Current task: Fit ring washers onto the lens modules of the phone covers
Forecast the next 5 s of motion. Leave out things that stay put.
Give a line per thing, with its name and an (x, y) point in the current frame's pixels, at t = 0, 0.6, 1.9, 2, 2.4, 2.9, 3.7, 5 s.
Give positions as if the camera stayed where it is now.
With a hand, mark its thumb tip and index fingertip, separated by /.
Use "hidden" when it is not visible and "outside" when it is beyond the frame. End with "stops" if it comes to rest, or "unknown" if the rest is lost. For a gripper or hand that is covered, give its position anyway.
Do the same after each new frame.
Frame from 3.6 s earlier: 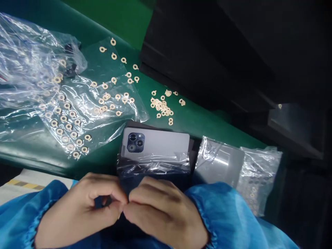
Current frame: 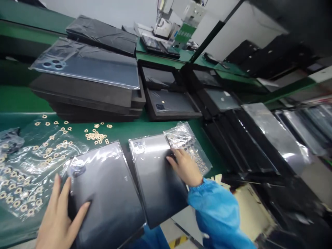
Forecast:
grey cover in plastic sleeve: (158, 178) (156, 181) (149, 185) stops
small black lens disc: hidden hidden hidden hidden hidden (139, 136) (133, 143) hidden
right hand: (167, 154)/(168, 148) (159, 155)/(160, 144) (156, 128)/(147, 123) (152, 90)/(141, 75) unknown

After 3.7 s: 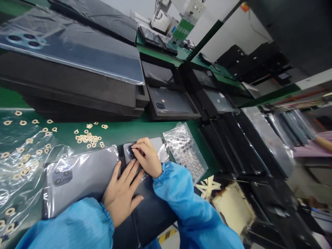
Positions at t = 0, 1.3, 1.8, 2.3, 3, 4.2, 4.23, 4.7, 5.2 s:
small black lens ring: hidden hidden hidden hidden hidden (82, 220) (87, 210) (136, 152) (140, 149)
beige ring backing paper: hidden hidden hidden hidden hidden (84, 189) (79, 177) outside outside

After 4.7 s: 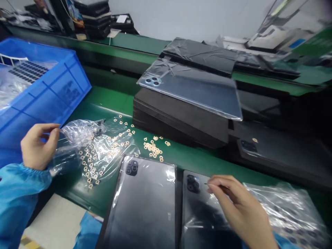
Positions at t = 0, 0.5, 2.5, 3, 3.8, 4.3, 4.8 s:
small black lens ring: (206, 184) (210, 183) (192, 175) hidden hidden hidden hidden
beige ring backing paper: (60, 127) (75, 135) hidden hidden hidden hidden hidden
left hand: (63, 130)/(64, 128) (73, 138)/(74, 136) unknown
right hand: (209, 184)/(209, 187) (213, 183)/(213, 185) (187, 192)/(189, 174) (212, 193)/(205, 191) (236, 195)/(229, 195) (234, 195)/(226, 195) (214, 197)/(208, 186)

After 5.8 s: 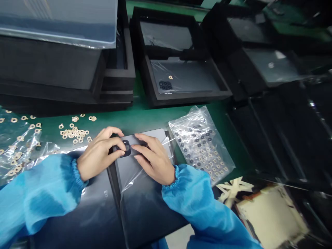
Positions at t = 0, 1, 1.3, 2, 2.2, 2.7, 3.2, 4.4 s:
small black lens disc: hidden hidden hidden (129, 142) (127, 139) (127, 145) (126, 152) hidden
left hand: (123, 148)/(125, 146) (123, 146)/(123, 136) (123, 148)/(124, 137) (115, 175)/(121, 152) (117, 174)/(123, 152) (116, 171)/(121, 155) (121, 156)/(123, 153) (105, 146)/(104, 142)

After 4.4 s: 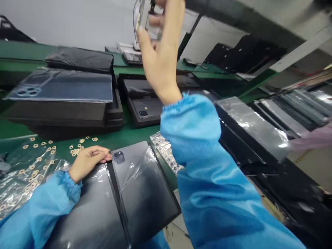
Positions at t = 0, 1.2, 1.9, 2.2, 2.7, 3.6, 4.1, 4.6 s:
left hand: (111, 152)/(109, 152) (117, 164)/(125, 156) (117, 165)/(125, 155) (116, 168)/(120, 155) (120, 173)/(123, 161) (117, 176)/(117, 164) (117, 176)/(118, 164) (117, 175)/(123, 165)
right hand: (140, 32)/outside (136, 147)/(133, 144) (135, 148)/(132, 148) (132, 154)/(128, 151) (128, 167)/(125, 157) (123, 153)/(116, 155) (123, 154)/(116, 156) (119, 155)/(114, 158)

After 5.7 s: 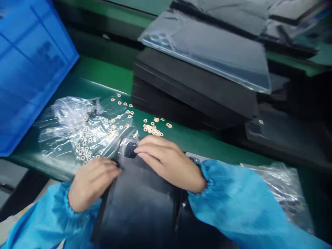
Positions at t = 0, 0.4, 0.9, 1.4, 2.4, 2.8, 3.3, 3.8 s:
small black lens ring: hidden hidden hidden (86, 140) (165, 224) (185, 189) (187, 198) (209, 159)
left hand: (111, 175)/(120, 173) (85, 148)/(87, 137) (85, 147)/(88, 136) (84, 148)/(89, 137) (157, 213)/(157, 218) (178, 186)/(174, 194) (180, 196)/(179, 198) (171, 162)/(174, 152)
right hand: (140, 153)/(135, 157) (90, 141)/(91, 143) (91, 141)/(91, 142) (89, 142)/(86, 145) (176, 234)/(165, 233) (192, 188)/(188, 190) (199, 203)/(190, 209) (215, 163)/(213, 168)

